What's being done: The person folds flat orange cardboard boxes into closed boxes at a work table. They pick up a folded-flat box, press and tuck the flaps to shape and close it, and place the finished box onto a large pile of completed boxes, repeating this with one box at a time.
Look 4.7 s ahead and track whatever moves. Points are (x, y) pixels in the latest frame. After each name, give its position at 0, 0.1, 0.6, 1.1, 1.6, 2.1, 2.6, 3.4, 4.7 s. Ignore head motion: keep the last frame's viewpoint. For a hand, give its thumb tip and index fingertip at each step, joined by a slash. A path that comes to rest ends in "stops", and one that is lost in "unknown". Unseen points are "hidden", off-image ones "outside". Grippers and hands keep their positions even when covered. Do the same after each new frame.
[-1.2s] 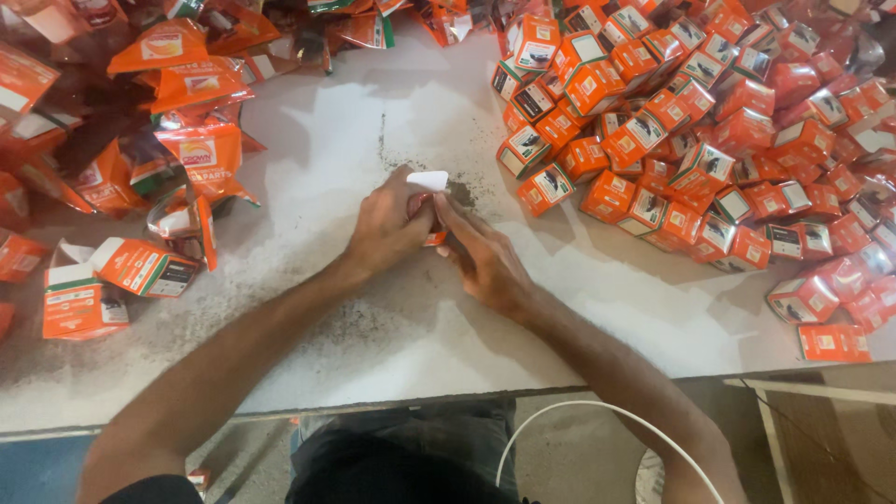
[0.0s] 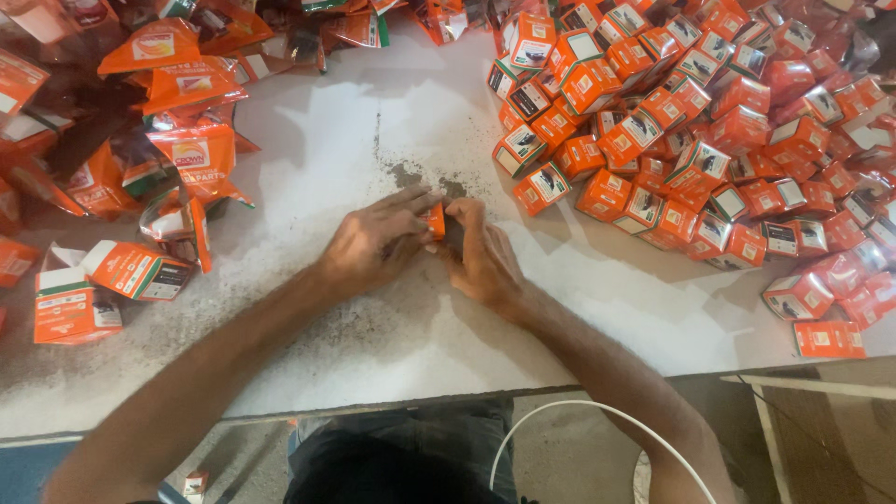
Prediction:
small orange cardboard box: (435, 223) (436, 224) (532, 126) (544, 86) stops
small orange cardboard box: hidden hidden hidden (360, 12) (429, 231) (439, 235) (445, 230) (426, 228) (439, 234)
orange plastic parts packet: (197, 157) (197, 157) (197, 157) (197, 157) (212, 143) (392, 210) (432, 237) (420, 224) hidden
left hand: (424, 242)/(422, 226) (425, 250)/(420, 232) (404, 210)/(403, 177) (371, 19)/(346, 28) (271, 194)/(214, 155) (404, 241)/(390, 220) (417, 270)/(434, 225) (417, 228)/(413, 206) (426, 262)/(424, 245)
right hand: (430, 243)/(455, 208) (432, 245)/(456, 208) (490, 173)/(544, 121) (429, 244)/(470, 169) (420, 255)/(423, 206) (428, 262)/(436, 221) (430, 263)/(435, 215) (422, 259)/(442, 205) (426, 260)/(452, 221)

